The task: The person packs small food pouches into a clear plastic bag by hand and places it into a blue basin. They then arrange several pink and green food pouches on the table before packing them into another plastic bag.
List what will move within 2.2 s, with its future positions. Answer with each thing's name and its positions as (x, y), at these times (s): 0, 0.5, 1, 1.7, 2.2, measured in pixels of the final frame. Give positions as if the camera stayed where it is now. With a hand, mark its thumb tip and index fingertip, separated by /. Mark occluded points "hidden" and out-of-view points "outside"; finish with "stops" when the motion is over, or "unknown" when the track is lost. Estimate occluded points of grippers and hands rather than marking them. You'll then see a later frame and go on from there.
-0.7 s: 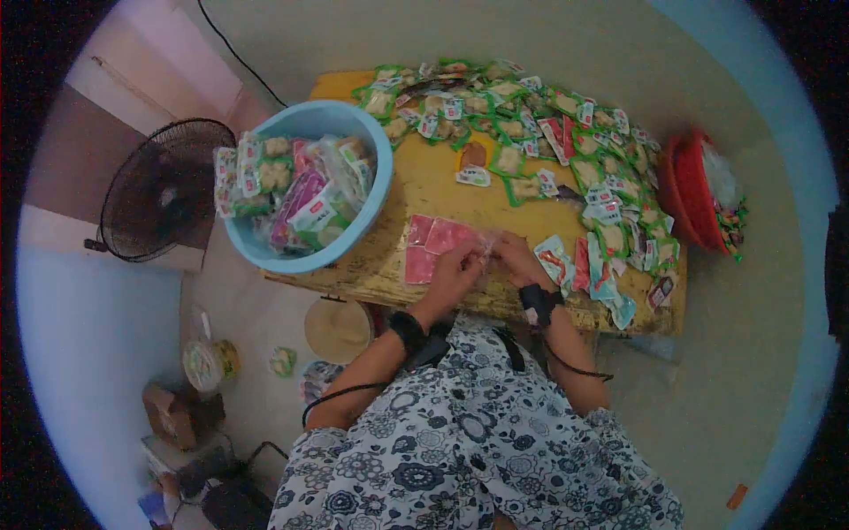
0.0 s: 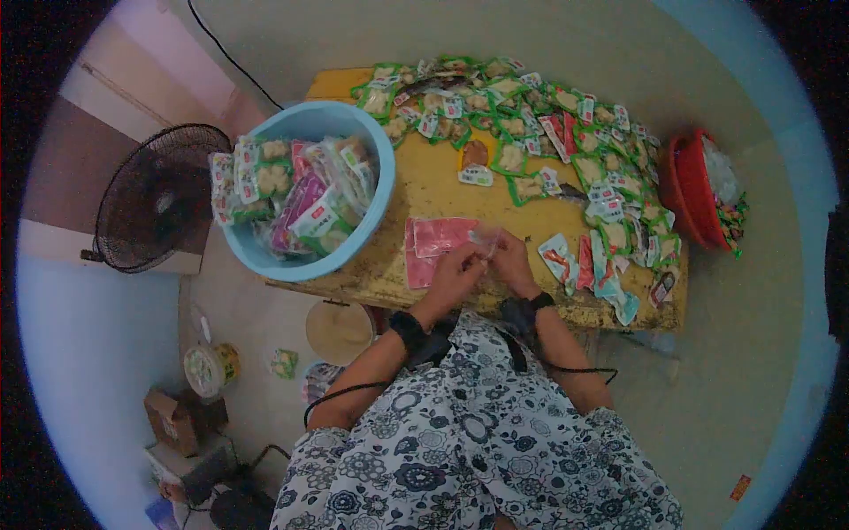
pink food pouch: (553, 135) (553, 135) (553, 135) (554, 132) (566, 180)
right hand: (486, 246)/(484, 241) (470, 252)/(467, 247) (529, 208)/(528, 206) (568, 158)/(572, 151) (592, 192)/(589, 192)

